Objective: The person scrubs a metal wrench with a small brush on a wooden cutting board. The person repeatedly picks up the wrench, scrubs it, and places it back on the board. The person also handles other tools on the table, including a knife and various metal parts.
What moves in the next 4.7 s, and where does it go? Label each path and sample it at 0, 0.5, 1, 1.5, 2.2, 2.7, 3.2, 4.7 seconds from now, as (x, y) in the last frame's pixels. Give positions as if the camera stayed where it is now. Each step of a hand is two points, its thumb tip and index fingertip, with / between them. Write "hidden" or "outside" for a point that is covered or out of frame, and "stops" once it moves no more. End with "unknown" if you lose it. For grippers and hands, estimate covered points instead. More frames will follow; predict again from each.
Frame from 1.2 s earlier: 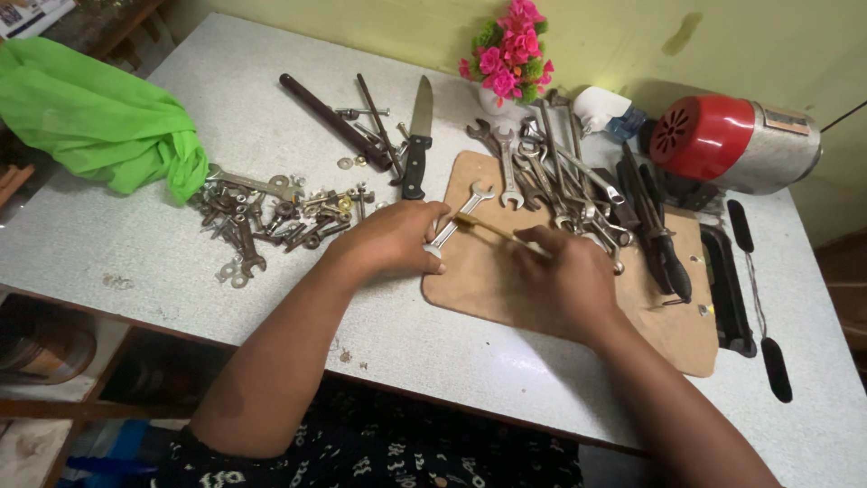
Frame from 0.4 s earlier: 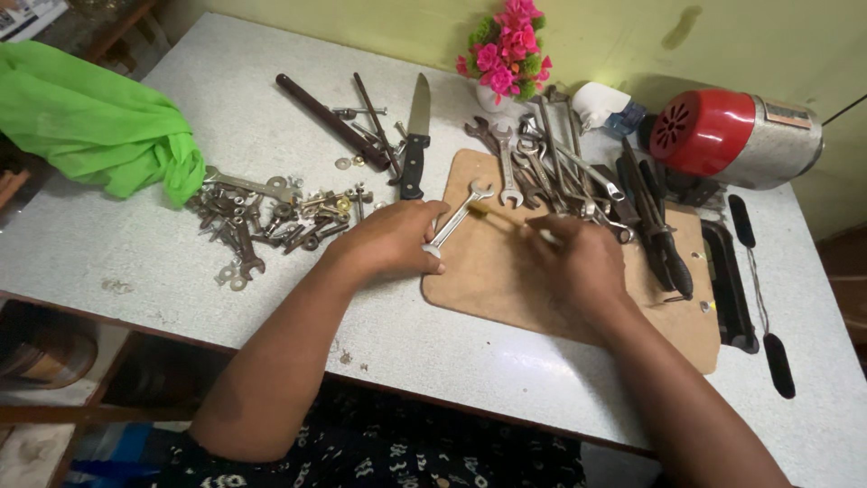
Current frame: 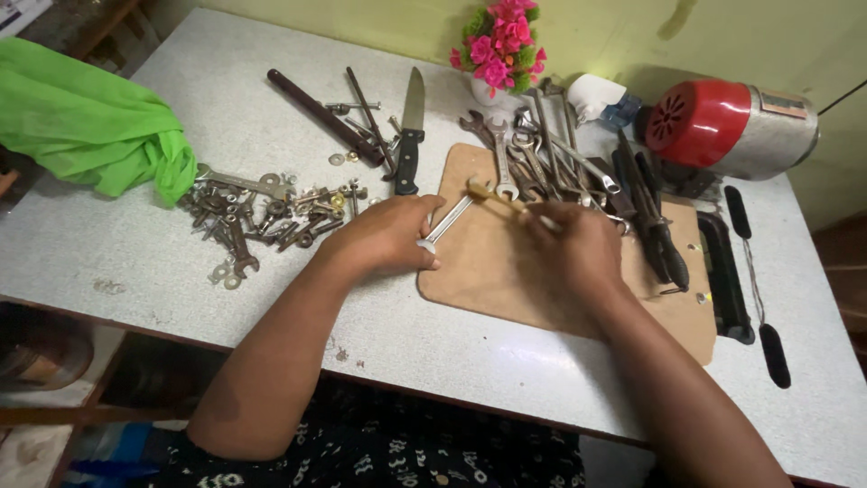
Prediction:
silver open-ended wrench: (450, 218) (453, 215) (451, 213) (450, 215) (446, 217) (449, 216) (445, 217) (407, 217)
small yellow brush: (516, 209) (516, 197) (513, 197) (513, 206) (513, 211) (518, 209) (504, 211) (496, 222)
left hand: (434, 268)/(440, 201) (431, 264)/(451, 212) (427, 261)/(454, 214) (427, 235)/(437, 215) (432, 240)/(438, 212) (430, 238)/(438, 210) (429, 238)/(442, 207) (401, 204)/(415, 207)
right hand: (520, 227)/(520, 218) (523, 211)/(529, 199) (517, 206)/(525, 198) (524, 220)/(528, 210) (525, 226)/(530, 216) (533, 225)/(534, 217) (516, 223)/(519, 208) (513, 240)/(515, 228)

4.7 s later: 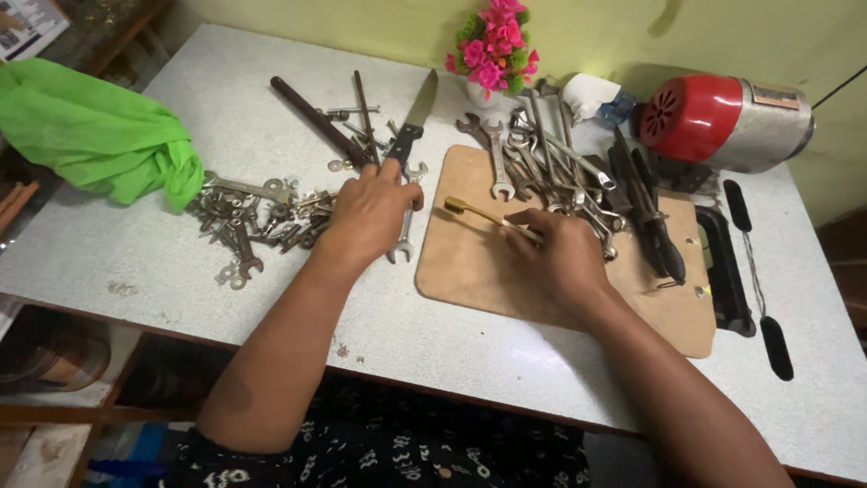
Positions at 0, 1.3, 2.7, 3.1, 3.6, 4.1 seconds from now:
silver open-ended wrench: (408, 217) (371, 266) (446, 223) (450, 223) stops
small yellow brush: (493, 220) (438, 251) (510, 219) (514, 200) (510, 216) (524, 210)
left hand: (401, 204)/(416, 207) (369, 276)/(371, 259) (429, 258)/(451, 193) (427, 252)/(458, 210) stops
right hand: (510, 236)/(512, 225) (458, 265)/(458, 246) (514, 240)/(512, 221) (522, 217)/(525, 198) (528, 235)/(524, 220) (533, 228)/(534, 213)

